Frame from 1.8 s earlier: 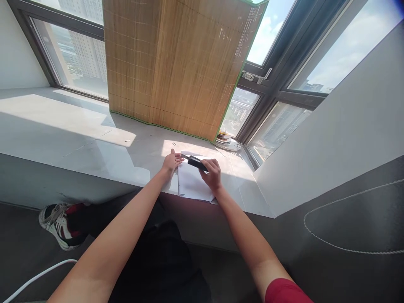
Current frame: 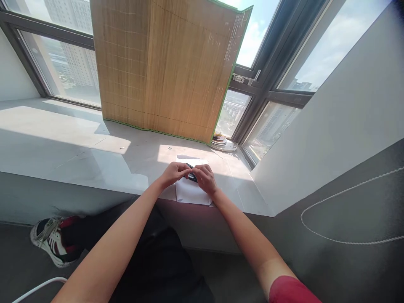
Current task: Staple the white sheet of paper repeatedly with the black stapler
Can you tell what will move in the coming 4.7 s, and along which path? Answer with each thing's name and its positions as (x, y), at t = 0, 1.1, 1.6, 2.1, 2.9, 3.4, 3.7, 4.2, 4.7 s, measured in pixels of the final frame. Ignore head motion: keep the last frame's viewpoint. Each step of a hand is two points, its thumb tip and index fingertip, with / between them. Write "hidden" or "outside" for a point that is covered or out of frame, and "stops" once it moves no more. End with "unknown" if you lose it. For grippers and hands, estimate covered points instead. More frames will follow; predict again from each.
black stapler: (191, 173) (193, 174) (193, 174) (193, 174) (192, 171) (193, 171) (195, 169) (193, 170) (213, 176)
white sheet of paper: (193, 183) (193, 183) (193, 183) (193, 183) (193, 183) (193, 183) (193, 183) (193, 183) (213, 184)
left hand: (194, 170)/(189, 177) (162, 155)/(162, 155) (167, 152)/(170, 155) (173, 157)/(178, 156) (176, 167)/(180, 167) (175, 167)/(179, 167) (183, 171)/(182, 160) (182, 167)/(182, 161) (173, 165)/(175, 166)
right hand: (194, 173)/(189, 171) (217, 159)/(217, 159) (221, 160)/(219, 156) (219, 161)/(218, 160) (192, 175)/(192, 172) (192, 175)/(193, 172) (194, 170)/(195, 170) (191, 172)/(193, 171) (210, 178)/(211, 176)

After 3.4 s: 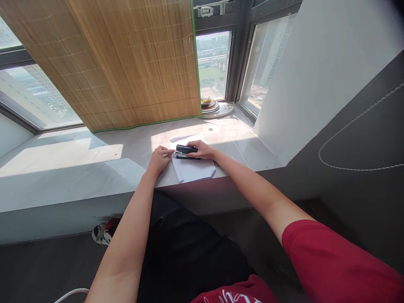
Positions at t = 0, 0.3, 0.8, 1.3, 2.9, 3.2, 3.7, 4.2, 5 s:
black stapler: (187, 151) (187, 148) (186, 151) (208, 148) (189, 153) (189, 153) (189, 153) (195, 142) (219, 146)
white sheet of paper: (193, 160) (193, 160) (193, 160) (213, 156) (189, 161) stops
left hand: (170, 154)/(174, 152) (177, 154)/(174, 144) (175, 151)/(174, 146) (166, 153)/(168, 153) (160, 148)/(162, 148) (162, 151)/(166, 150) (173, 154)/(175, 153) (170, 156)/(173, 153) (197, 159)/(196, 150)
right hand: (186, 155)/(188, 152) (187, 150)/(188, 149) (185, 153)/(188, 151) (206, 152)/(207, 149) (168, 146)/(169, 136) (183, 143)/(184, 135) (183, 136)/(181, 136) (193, 145)/(192, 140) (214, 150)/(210, 144)

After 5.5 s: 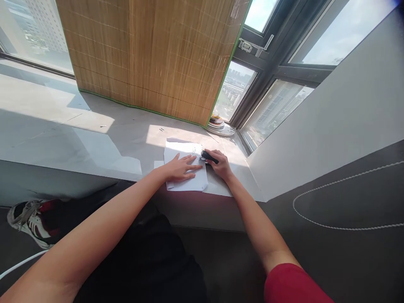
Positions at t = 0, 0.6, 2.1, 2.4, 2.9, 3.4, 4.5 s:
black stapler: (210, 157) (207, 156) (203, 158) (213, 153) (208, 148) (185, 154) (185, 158)
left hand: (195, 175)/(202, 167) (196, 176)/(201, 167) (195, 176)/(201, 165) (195, 175)/(199, 164) (189, 164)/(191, 162) (169, 154)/(175, 152) (160, 133)/(168, 141)
right hand: (207, 159)/(203, 150) (205, 157)/(201, 148) (203, 158)/(197, 152) (212, 154)/(210, 146) (209, 151)/(209, 139) (185, 157)/(182, 145) (204, 164)/(195, 160)

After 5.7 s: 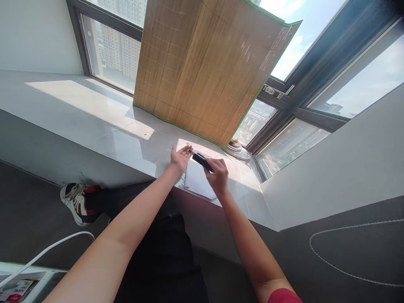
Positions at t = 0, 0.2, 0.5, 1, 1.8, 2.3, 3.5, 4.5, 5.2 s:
black stapler: (201, 161) (193, 162) (197, 161) (206, 171) (211, 172) stops
small strip of staples: hidden hidden (181, 157) (183, 156) (189, 161) (193, 164) (198, 170) stops
left hand: (173, 145)/(186, 144) (172, 145)/(187, 142) (172, 144)/(185, 141) (172, 141)/(187, 139) (183, 140)/(195, 143) (196, 141)/(197, 151) (200, 143)/(199, 157) (202, 144)/(201, 158) (203, 145)/(202, 159)
right hand: (205, 167)/(202, 160) (199, 167)/(190, 163) (205, 167)/(200, 161) (205, 171)/(209, 166) (192, 161)/(190, 158) (194, 169)/(191, 167) (198, 174)/(195, 172) stops

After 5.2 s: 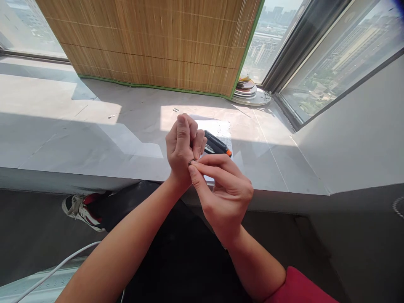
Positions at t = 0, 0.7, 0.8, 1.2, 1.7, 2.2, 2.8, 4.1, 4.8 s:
small strip of staples: (191, 163) (191, 164) (191, 162) (239, 128) (241, 123) stops
small strip of staples: (175, 109) (175, 109) (175, 109) (175, 109) (175, 109) (175, 109) (175, 109) (195, 121) (194, 121)
left hand: (184, 107)/(191, 137) (186, 107)/(194, 138) (187, 107)/(194, 138) (174, 102)/(189, 134) (177, 101)/(188, 131) (172, 112)/(173, 100) (171, 115)/(175, 108) (193, 125)/(201, 124) (197, 121)/(199, 122)
right hand: (195, 167)/(187, 167) (195, 170)/(189, 168) (195, 168)/(188, 166) (242, 134)/(238, 132) (242, 120)/(239, 121) (254, 113)/(249, 118) (228, 111)/(224, 118) (209, 143)/(201, 131) (208, 143)/(201, 132)

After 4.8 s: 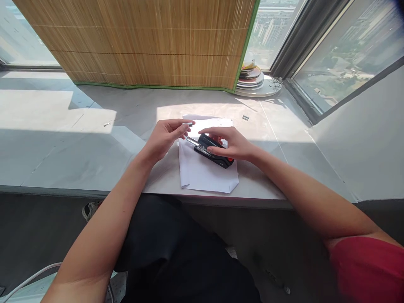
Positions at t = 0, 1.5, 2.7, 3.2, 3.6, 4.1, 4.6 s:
black stapler: (213, 151) (215, 144) (248, 126) (244, 139) (233, 139) (231, 136) (225, 135)
white sheet of paper: (207, 156) (207, 156) (205, 154) (196, 150) (197, 153) (198, 157) (199, 157)
left hand: (192, 126)/(196, 125) (194, 143)/(196, 141) (190, 143)/(193, 142) (201, 153)/(204, 144) (206, 165)/(216, 148) (211, 172)/(221, 151) (214, 168)/(219, 149)
right hand: (207, 150)/(199, 137) (211, 148)/(206, 141) (244, 128)/(240, 121) (241, 142)/(232, 135) (228, 143)/(220, 136) (226, 140)/(220, 136) (220, 138)/(214, 136)

